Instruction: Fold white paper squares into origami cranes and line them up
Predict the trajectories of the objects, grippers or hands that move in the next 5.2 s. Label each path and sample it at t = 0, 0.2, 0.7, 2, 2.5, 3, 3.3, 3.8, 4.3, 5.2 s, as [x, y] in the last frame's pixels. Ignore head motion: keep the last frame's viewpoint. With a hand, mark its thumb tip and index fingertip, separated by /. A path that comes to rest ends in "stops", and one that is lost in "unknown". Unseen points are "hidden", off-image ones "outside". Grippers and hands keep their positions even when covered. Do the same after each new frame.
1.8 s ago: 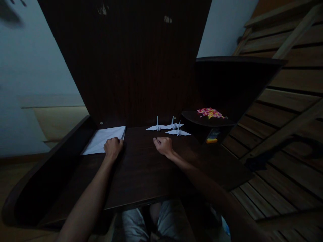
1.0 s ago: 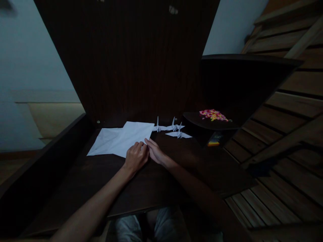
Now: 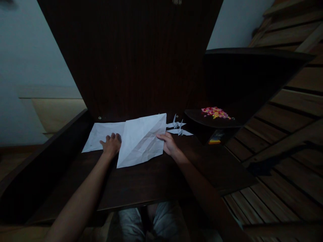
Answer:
white paper square for a crane: [142, 140] [143, 140] [145, 138] [139, 135] [143, 135] [146, 138] [144, 136] [143, 130] [147, 137] [141, 138]
left hand: [121, 139]/[120, 137] [121, 139]/[119, 137] [126, 131]/[128, 133] [126, 131]/[124, 132] [127, 131]/[125, 134] [136, 138]/[135, 134] [134, 136]/[134, 134] [129, 131]/[126, 130] [135, 132]/[141, 134] [140, 140]/[138, 133]
right hand: [157, 136]/[155, 134] [157, 136]/[155, 133] [160, 134]/[159, 130] [156, 139]/[156, 139] [161, 134]/[161, 134] [163, 131]/[163, 131] [164, 131]/[163, 128] [160, 133]/[160, 130] [154, 136]/[153, 132] [149, 139]/[149, 142]

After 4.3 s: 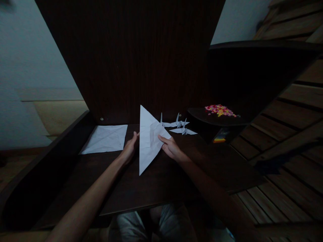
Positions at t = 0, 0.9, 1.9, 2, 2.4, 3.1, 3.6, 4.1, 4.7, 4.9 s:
white paper square for a crane: [150, 138] [145, 139] [146, 140] [147, 139] [146, 137] [147, 145] [144, 138] [147, 147] [148, 153] [148, 152]
left hand: [138, 133]/[144, 135] [144, 141]/[141, 133] [131, 132]/[127, 138] [130, 132]/[127, 137] [138, 135]/[136, 138] [144, 142]/[143, 141] [142, 142]/[143, 138] [145, 144]/[144, 141] [147, 151]/[150, 143] [148, 156]/[149, 145]
right hand: [158, 137]/[157, 132] [153, 139]/[153, 142] [152, 149]/[151, 148] [152, 149]/[152, 147] [151, 146]/[151, 147] [153, 140]/[156, 142] [158, 138]/[157, 135] [160, 135]/[158, 135] [148, 151]/[147, 142] [149, 149]/[148, 141]

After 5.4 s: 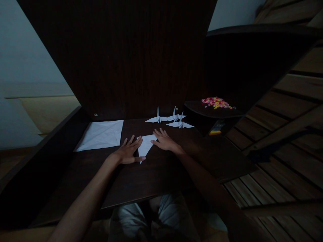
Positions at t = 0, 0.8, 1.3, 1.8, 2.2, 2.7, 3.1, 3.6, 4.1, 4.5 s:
left hand: [144, 158]/[144, 139] [145, 146]/[144, 132] [141, 142]/[141, 137] [141, 143]/[142, 138] [142, 145]/[144, 138] [150, 154]/[148, 138] [151, 156]/[148, 138] [150, 157]/[150, 140] [146, 147]/[149, 141] [146, 148]/[145, 137]
right hand: [151, 141]/[152, 133] [151, 140]/[150, 124] [145, 151]/[142, 142] [148, 150]/[145, 139] [149, 145]/[144, 141] [146, 148]/[144, 136] [143, 149]/[145, 138] [149, 146]/[150, 137] [151, 142]/[153, 134] [153, 142]/[153, 137]

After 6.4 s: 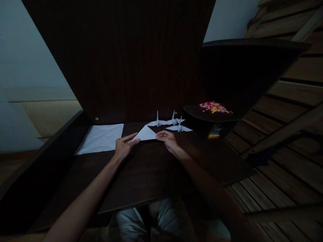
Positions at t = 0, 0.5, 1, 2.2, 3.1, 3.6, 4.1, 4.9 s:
white paper square for a crane: [146, 134] [147, 132] [144, 135] [145, 143] [150, 138] [150, 138] [150, 138] [148, 141]
right hand: [155, 137]/[157, 135] [157, 135]/[159, 134] [155, 137]/[157, 135] [152, 142]/[152, 142] [157, 136]/[156, 134] [157, 136]/[155, 135] [156, 137]/[155, 132] [156, 137]/[157, 135]

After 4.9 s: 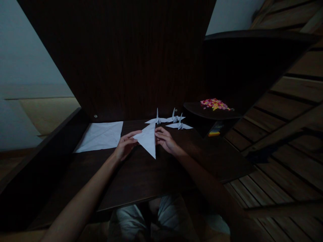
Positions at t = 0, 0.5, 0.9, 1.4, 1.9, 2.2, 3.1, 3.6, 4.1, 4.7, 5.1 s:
white paper square for a crane: [148, 139] [149, 139] [150, 140] [151, 138] [153, 139] [152, 139] [151, 145] [149, 143] [148, 142] [144, 141] [146, 138]
left hand: [138, 141]/[141, 133] [139, 141]/[141, 132] [142, 142]/[141, 129] [145, 146]/[143, 130] [145, 143]/[143, 132] [145, 143]/[143, 132] [145, 149]/[145, 140] [142, 142]/[140, 131] [141, 141]/[140, 131] [139, 142]/[138, 136] [144, 146]/[140, 132]
right hand: [155, 134]/[156, 133] [156, 135]/[153, 134] [152, 138]/[151, 135] [152, 137]/[150, 136] [152, 138]/[150, 138] [151, 139]/[149, 140] [154, 144]/[153, 146] [160, 143]/[155, 135] [154, 142]/[156, 132] [154, 147]/[150, 139] [154, 150]/[145, 147]

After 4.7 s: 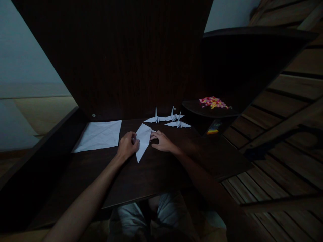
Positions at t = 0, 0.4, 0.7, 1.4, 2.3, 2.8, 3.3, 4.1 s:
white paper square for a crane: [143, 140] [145, 137] [146, 142] [148, 144] [149, 145] [149, 144] [149, 145] [143, 130]
left hand: [138, 140]/[137, 135] [143, 145]/[139, 130] [140, 145]/[142, 133] [141, 147]/[147, 135] [149, 151]/[150, 140] [150, 153]/[150, 140] [150, 153]/[150, 138] [135, 138]/[139, 135]
right hand: [153, 145]/[148, 138] [153, 149]/[144, 145] [154, 138]/[152, 137] [157, 139]/[150, 138] [152, 153]/[147, 139] [152, 144]/[149, 133] [154, 140]/[152, 133] [161, 125]/[158, 127]

